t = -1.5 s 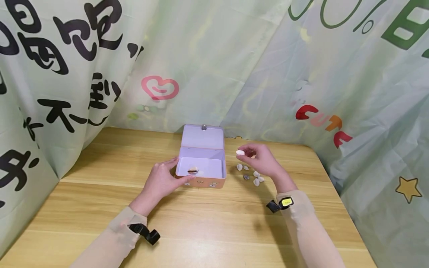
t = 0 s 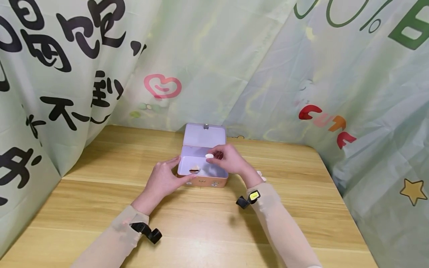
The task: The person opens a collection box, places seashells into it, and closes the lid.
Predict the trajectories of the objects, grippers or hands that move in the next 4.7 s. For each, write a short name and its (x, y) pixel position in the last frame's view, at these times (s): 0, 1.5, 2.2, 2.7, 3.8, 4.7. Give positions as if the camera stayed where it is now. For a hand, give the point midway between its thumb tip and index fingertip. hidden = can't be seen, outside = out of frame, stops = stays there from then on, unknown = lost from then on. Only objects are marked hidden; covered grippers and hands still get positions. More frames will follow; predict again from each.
right hand: (212, 159) (208, 161) (228, 155) (243, 156) (246, 168) (247, 166)

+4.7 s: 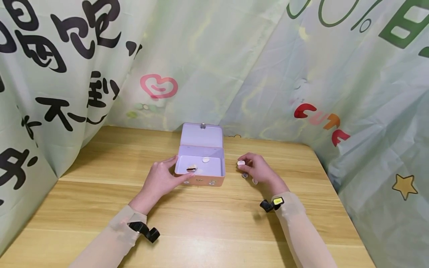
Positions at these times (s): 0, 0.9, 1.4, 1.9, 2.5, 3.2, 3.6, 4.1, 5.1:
white ridged seashell: (241, 163) (237, 156) (230, 154) (220, 153) (210, 154) (202, 156) (198, 158) (202, 160) (209, 164)
right hand: (243, 165) (239, 158) (232, 156) (221, 155) (212, 155) (204, 158) (201, 160) (201, 161) (227, 157)

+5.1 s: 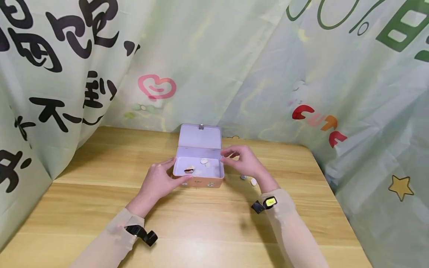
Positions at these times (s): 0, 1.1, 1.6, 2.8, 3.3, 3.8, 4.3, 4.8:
white round seashell: (253, 173) (253, 173) (254, 173) (251, 161) (238, 155) (223, 151) (209, 153) (200, 157)
right hand: (226, 158) (256, 171) (257, 174) (252, 162) (240, 156) (225, 153) (210, 156) (202, 161)

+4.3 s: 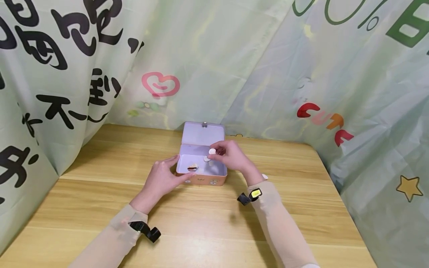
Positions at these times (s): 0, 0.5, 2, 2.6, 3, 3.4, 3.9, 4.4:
white round seashell: (212, 151) (204, 155) (214, 161) stops
right hand: (214, 154) (205, 159) (232, 155) (249, 160) (252, 166) (251, 168) (253, 168) (252, 161)

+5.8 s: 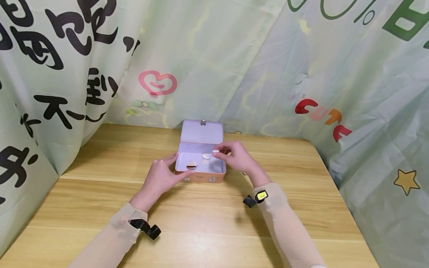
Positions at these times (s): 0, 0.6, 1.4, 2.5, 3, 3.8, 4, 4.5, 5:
small cream seashell: (216, 151) (206, 152) (201, 155) (199, 168) stops
right hand: (219, 154) (209, 155) (205, 159) (227, 152) (243, 157) (249, 169) (249, 171) (248, 174) (251, 168)

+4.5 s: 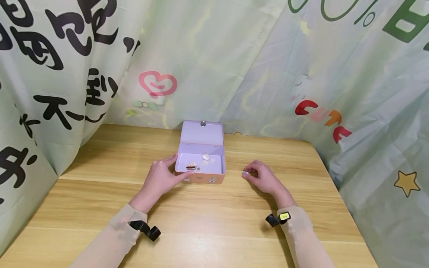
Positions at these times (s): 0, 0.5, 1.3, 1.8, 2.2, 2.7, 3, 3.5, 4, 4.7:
gray-purple seashell: (246, 173) (248, 168) (243, 155) (234, 152) (227, 151) (219, 151) (216, 151) (211, 153) (206, 155) (201, 158)
right hand: (248, 175) (251, 169) (245, 156) (236, 153) (228, 152) (221, 152) (217, 153) (212, 155) (208, 156) (204, 159)

